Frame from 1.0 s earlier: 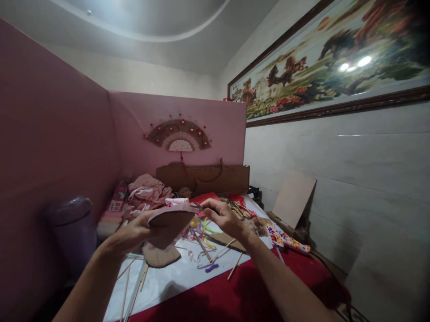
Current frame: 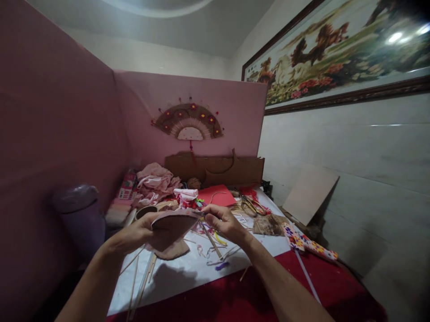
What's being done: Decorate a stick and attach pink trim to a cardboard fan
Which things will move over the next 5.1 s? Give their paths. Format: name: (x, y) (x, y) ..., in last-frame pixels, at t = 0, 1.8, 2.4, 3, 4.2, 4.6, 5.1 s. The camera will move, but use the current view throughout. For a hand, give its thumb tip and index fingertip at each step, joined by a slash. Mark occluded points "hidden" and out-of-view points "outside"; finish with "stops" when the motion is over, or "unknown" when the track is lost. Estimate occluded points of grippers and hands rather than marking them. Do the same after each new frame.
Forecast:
cardboard fan piece with pink trim: (172, 230) hidden (175, 236) (175, 236) (179, 239) stops
blue utility knife: (205, 214) (209, 218) (211, 218) (213, 217) (214, 223) stops
right hand: (205, 215)/(201, 218) (205, 222)/(202, 222) (207, 221)/(203, 223) (209, 221)/(205, 221) (206, 227)/(203, 227) stops

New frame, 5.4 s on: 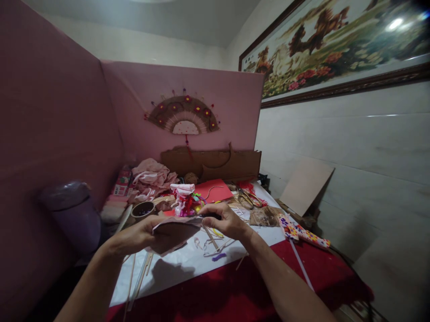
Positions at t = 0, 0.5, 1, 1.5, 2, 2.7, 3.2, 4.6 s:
left hand: (170, 245)/(186, 228) (170, 241)/(187, 225) (171, 243)/(187, 227) (167, 239)/(183, 222) (172, 239)/(187, 227) (172, 239)/(186, 221) (170, 238)/(186, 217) (177, 242)/(188, 232)

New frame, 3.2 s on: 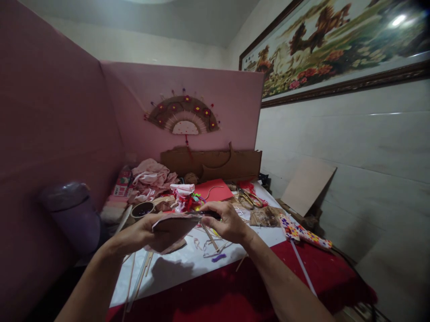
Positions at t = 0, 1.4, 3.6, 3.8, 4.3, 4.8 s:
cardboard fan piece with pink trim: (173, 231) (178, 232) (182, 234) stops
left hand: (169, 238)/(185, 218) (176, 242)/(188, 232) (183, 242)/(194, 238) (182, 243)/(189, 240) (182, 244)/(196, 233) (181, 242)/(191, 239)

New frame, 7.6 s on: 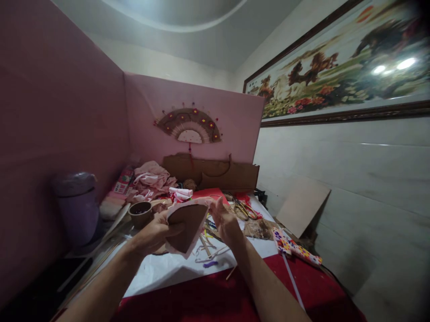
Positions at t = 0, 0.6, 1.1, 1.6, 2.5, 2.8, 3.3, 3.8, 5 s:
cardboard fan piece with pink trim: (187, 225) (186, 225) (185, 223) (184, 222) (186, 223) (185, 218) (180, 212) (177, 209) (179, 212)
left hand: (186, 228)/(193, 213) (187, 227)/(191, 213) (184, 224)/(190, 208) (183, 221)/(188, 205) (187, 221)/(190, 205) (186, 217)/(188, 202) (182, 212)/(183, 198) (179, 209)/(179, 191) (175, 208)/(186, 198)
right hand: (220, 196)/(199, 203) (212, 205)/(208, 200) (221, 194)/(221, 200) (217, 195)/(213, 199) (212, 199)/(206, 201) (200, 207)/(198, 207) (204, 207)/(200, 203) (186, 220)/(189, 224) (185, 222)/(187, 223)

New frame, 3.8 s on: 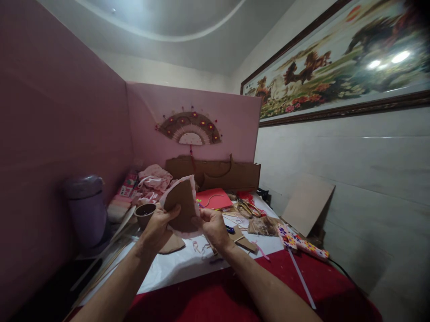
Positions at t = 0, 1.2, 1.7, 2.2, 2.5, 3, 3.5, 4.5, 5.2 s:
cardboard fan piece with pink trim: (181, 207) (183, 210) (175, 204) (172, 201) (171, 202) (173, 202) (175, 204) (196, 229) (196, 234)
left hand: (184, 206)/(182, 190) (179, 205)/(190, 196) (176, 200)/(175, 185) (170, 197)/(170, 183) (169, 197)/(170, 185) (171, 198)/(173, 186) (169, 195)/(175, 185) (198, 222)/(201, 209) (200, 219)/(205, 210)
right hand: (190, 217)/(194, 222) (190, 220)/(192, 221) (205, 205)/(196, 219) (189, 222)/(191, 227) (191, 224)/(192, 228) (188, 221)/(189, 227) (191, 222)/(192, 229) (215, 196)/(208, 205) (209, 199)/(208, 206)

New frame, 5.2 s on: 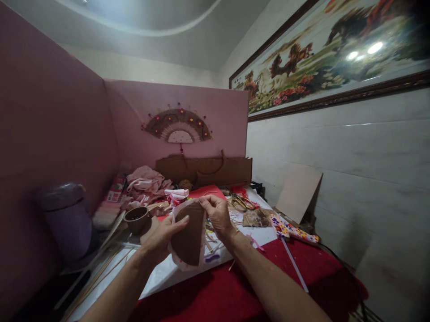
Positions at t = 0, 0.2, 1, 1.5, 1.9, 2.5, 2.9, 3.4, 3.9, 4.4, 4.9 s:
cardboard fan piece with pink trim: (188, 234) (188, 236) (186, 232) (179, 216) (172, 212) (172, 211) (175, 210) (174, 211) (170, 219) stops
left hand: (191, 219)/(196, 209) (189, 216)/(194, 206) (184, 213)/(189, 201) (173, 203)/(174, 191) (165, 200)/(164, 186) (168, 203)/(168, 188) (135, 193)/(165, 185) (172, 208)/(177, 194) (165, 199)/(170, 197) (164, 199)/(167, 195) (162, 200)/(164, 195)
right hand: (199, 197)/(199, 204) (200, 198)/(198, 203) (197, 206)/(192, 200) (205, 195)/(187, 216) (188, 211)/(188, 224) (180, 226)/(180, 226) (184, 221)/(182, 224) (182, 224)/(183, 227) unknown

